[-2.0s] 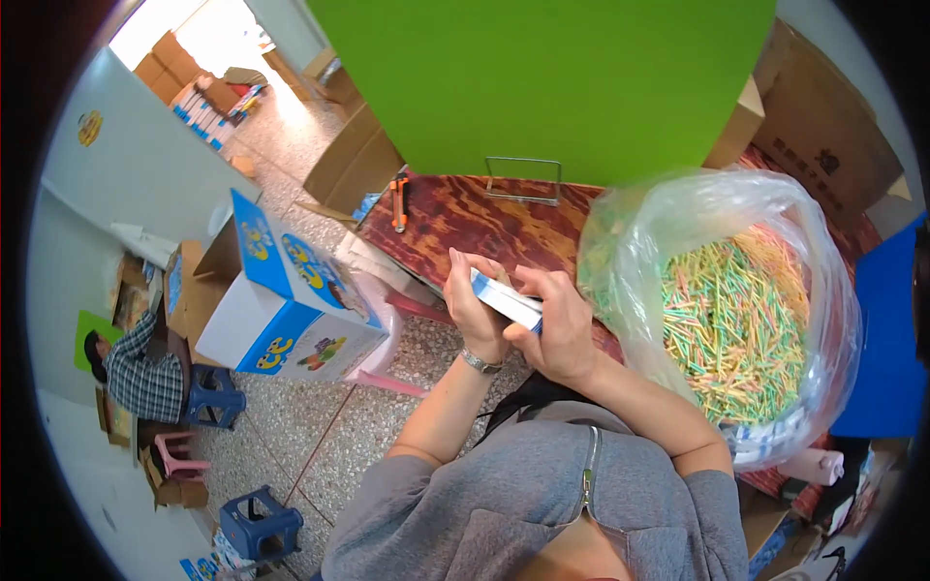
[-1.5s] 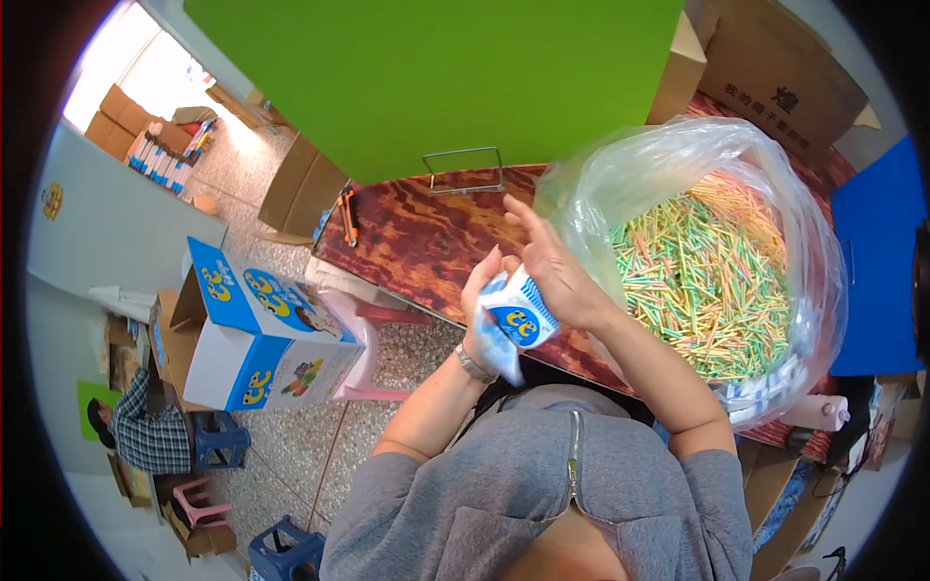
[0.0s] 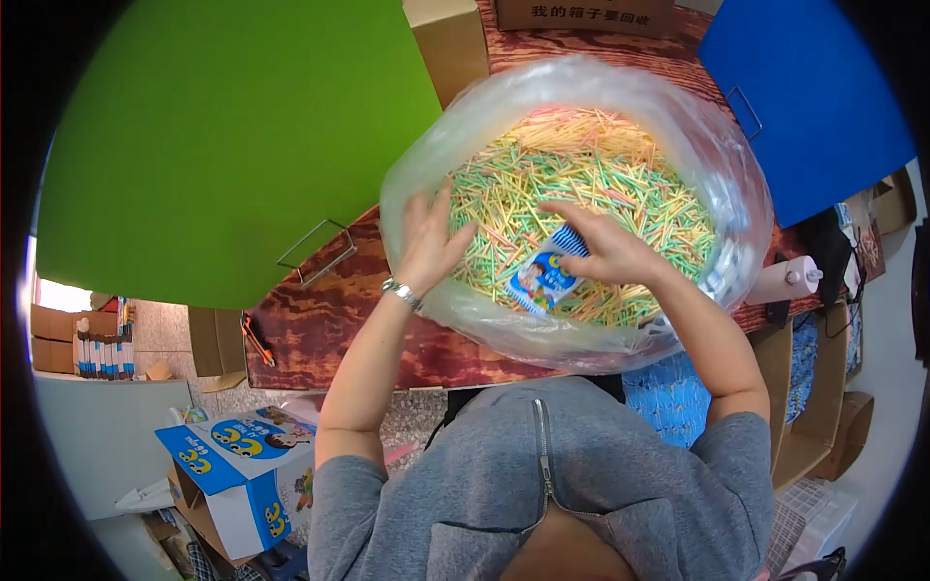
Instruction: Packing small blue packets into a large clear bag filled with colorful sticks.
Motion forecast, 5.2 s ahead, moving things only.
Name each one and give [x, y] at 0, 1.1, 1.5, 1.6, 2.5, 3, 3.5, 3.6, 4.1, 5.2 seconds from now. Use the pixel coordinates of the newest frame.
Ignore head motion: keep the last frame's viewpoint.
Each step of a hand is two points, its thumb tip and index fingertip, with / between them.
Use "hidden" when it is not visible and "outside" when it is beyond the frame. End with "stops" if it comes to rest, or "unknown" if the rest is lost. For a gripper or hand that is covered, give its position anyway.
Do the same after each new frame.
thick stack of blue and white packets: [546, 273] [516, 264] stops
large clear bag of colorful sticks: [577, 221] [571, 190] [565, 208] [563, 206] [571, 205] [581, 208] [585, 213] [591, 209] [591, 221] [583, 201]
left hand: [468, 229]/[441, 190] [523, 133]/[526, 115] [526, 126]/[527, 96] [521, 124]/[523, 101] [518, 115]/[518, 106] [526, 107]/[514, 101] [615, 113]/[611, 110] [617, 110]/[611, 106] [601, 108]/[599, 109] [538, 157]/[537, 139]
right hand: [568, 266]/[544, 208] [574, 116]/[572, 86] [579, 112]/[580, 104] [575, 107]/[581, 107] [589, 86]/[584, 76] [625, 100]/[615, 97] [674, 159]/[682, 134] [682, 205]/[689, 177] [700, 188]/[695, 187] [603, 99]/[608, 102]

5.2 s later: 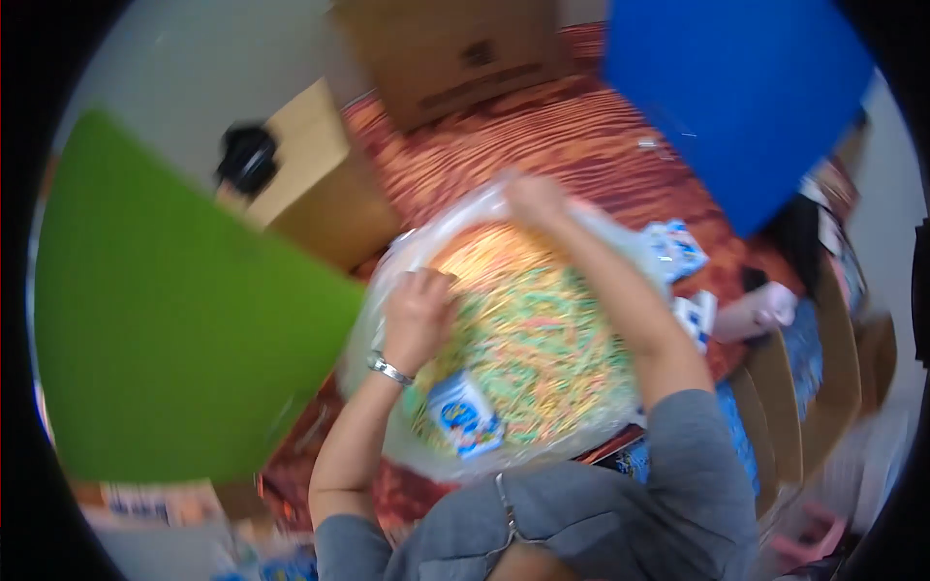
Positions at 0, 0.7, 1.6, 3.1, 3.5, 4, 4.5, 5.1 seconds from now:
large clear bag of colorful sticks: [511, 331] [519, 330] [522, 332] [530, 324] [525, 329] [524, 334] [524, 335] [536, 332]
left hand: [454, 301]/[448, 284] [386, 368]/[371, 361] [369, 341]/[375, 344] [388, 283]/[385, 274] [439, 248]/[434, 243] [425, 253]/[428, 231] [431, 247]/[429, 241] [429, 238]/[426, 241]
right hand: [510, 193]/[518, 191] [432, 247]/[437, 239] [427, 254]/[440, 249] [447, 233]/[446, 221] [440, 223]/[443, 214] [485, 203]/[479, 197] [483, 199]/[482, 190] [584, 185]/[582, 168]

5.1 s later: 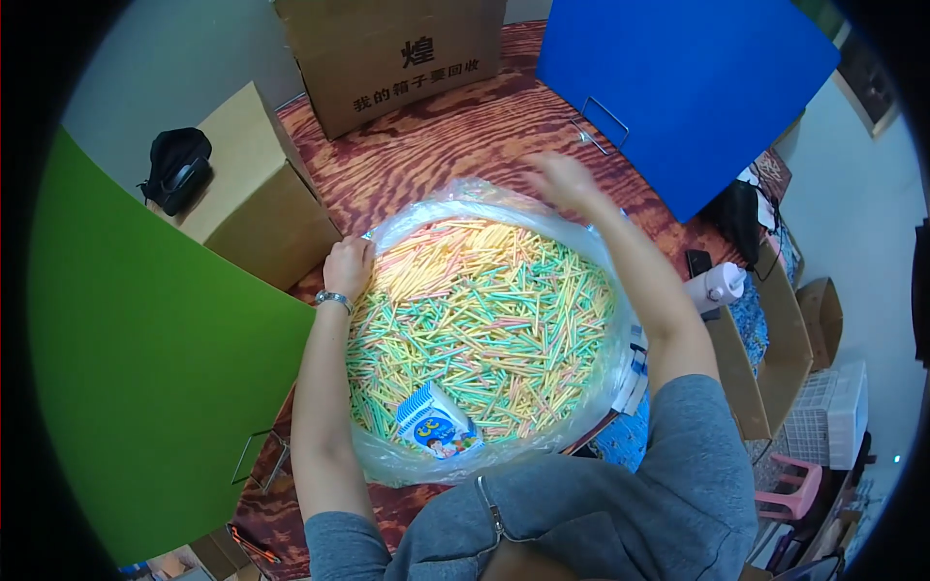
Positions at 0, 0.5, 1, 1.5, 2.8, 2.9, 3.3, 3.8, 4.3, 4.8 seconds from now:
small bundle of blue and white packets: [610, 233] [610, 226] [431, 207] [421, 203] [384, 206] [405, 194] [408, 191] [406, 190] [406, 189] [553, 160]
orange and black utility knife: [253, 545] [253, 545] [253, 545] [253, 545] [267, 554] [274, 534] [421, 345] [392, 226] [392, 223] [372, 221]
left hand: [376, 243]/[372, 245] [385, 239]/[379, 242] [381, 243]/[377, 244] [372, 243]/[369, 235] [277, 564]/[254, 562] [292, 561]/[259, 552] [384, 360]/[382, 321] [396, 236]/[397, 213] [391, 234]/[398, 217] [362, 266]/[369, 239]
right hand: [537, 181]/[533, 163] [616, 218]/[612, 194] [457, 184]/[455, 174] [427, 204]/[428, 191] [393, 196]/[407, 192] [407, 185]/[421, 184] [409, 184]/[422, 183] [403, 188]/[418, 190] [397, 201]/[410, 185] [551, 171]/[559, 147]

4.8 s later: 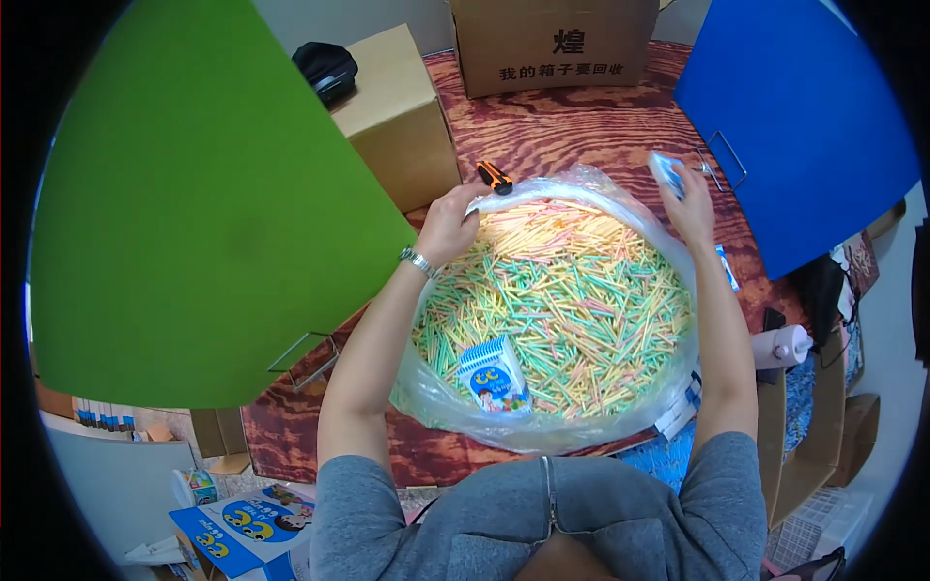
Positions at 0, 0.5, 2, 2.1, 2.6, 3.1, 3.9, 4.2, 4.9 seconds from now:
thick stack of blue and white packets: [494, 376] [494, 376] [516, 386] [513, 387] [520, 382] [521, 374] [515, 384] [526, 395] [535, 364]
large clear bag of colorful sticks: [548, 308] [529, 321] stops
small bundle of blue and white packets: [668, 174] [706, 273] stops
single blue and white packet: hidden hidden hidden hidden hidden hidden [506, 434] [510, 442] [503, 397]
left hand: [474, 213]/[487, 192] [455, 368]/[464, 347] [491, 392]/[485, 365] [500, 387]/[495, 361] [522, 378]/[519, 377] [517, 371]/[513, 362] [505, 436]/[514, 418] [511, 448]/[517, 430] [505, 397]/[515, 377]
right hand: [664, 185]/[676, 166] [610, 280]/[614, 258] [544, 365]/[543, 358] [536, 364]/[536, 354] [528, 370]/[531, 359] [522, 346]/[525, 339] [521, 393]/[503, 343] [529, 400]/[517, 362] [545, 408]/[562, 368]

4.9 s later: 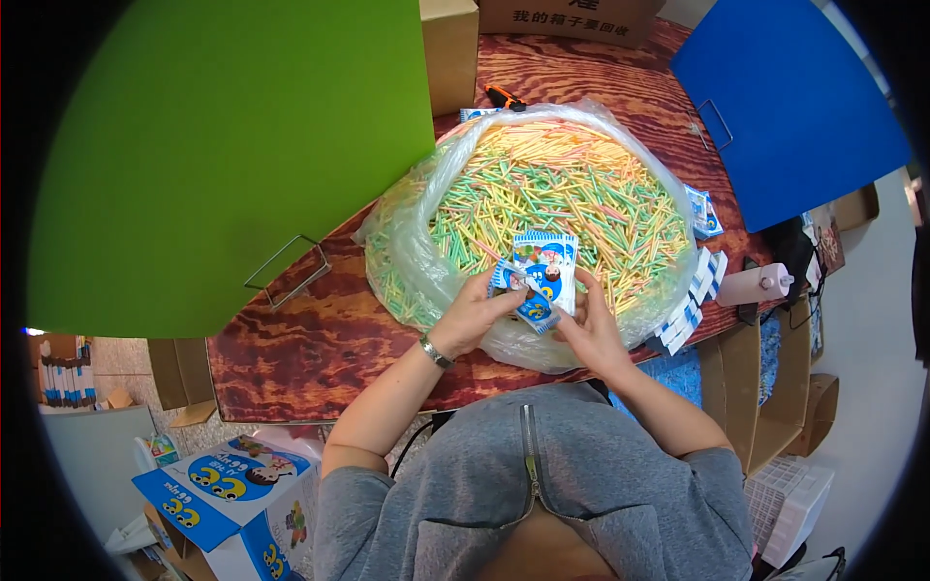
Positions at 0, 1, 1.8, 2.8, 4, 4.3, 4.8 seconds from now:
thick stack of blue and white packets: [546, 270] [529, 292] stops
single blue and white packet: [522, 296] [540, 246] [510, 198] [513, 184] [504, 195] stops
left hand: [526, 294]/[533, 277] [545, 262]/[539, 254] [514, 215]/[495, 220] [514, 204]/[495, 198] [507, 206]/[492, 202] [499, 210]/[492, 203] [495, 214]/[491, 203]
right hand: [560, 313]/[575, 274] [558, 241]/[557, 227] [544, 160]/[541, 149] [557, 162]/[568, 166] [563, 180]/[571, 178] [559, 176]/[571, 174] [559, 173]/[570, 172]

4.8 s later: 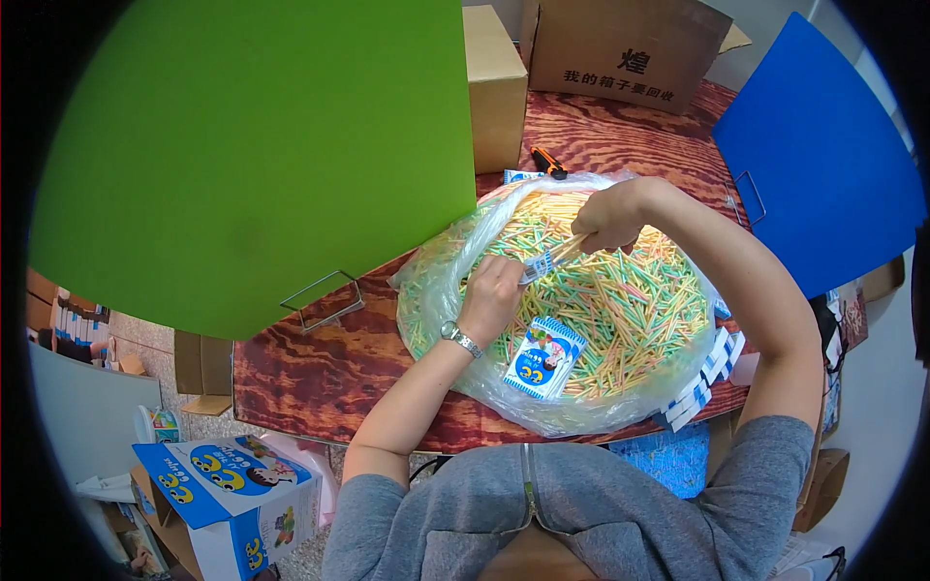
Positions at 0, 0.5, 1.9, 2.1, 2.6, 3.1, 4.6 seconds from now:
single blue and white packet: [535, 267] [537, 255] [495, 289] [495, 289] [495, 289] [495, 289] hidden
single blue and white packet: hidden hidden [544, 341] [550, 328] [557, 299] [543, 290] [537, 258]
left hand: [524, 281]/[521, 271] [545, 274]/[535, 258] [520, 328]/[514, 308] [535, 338]/[534, 338] [546, 323]/[528, 325] [536, 310]/[516, 309] [533, 280]/[520, 272]
right hand: [587, 250]/[598, 249] [568, 258]/[562, 229] [565, 325]/[576, 313] [556, 312]/[563, 300] [587, 268]/[582, 262] [585, 230]/[583, 220] [567, 251]/[564, 229]

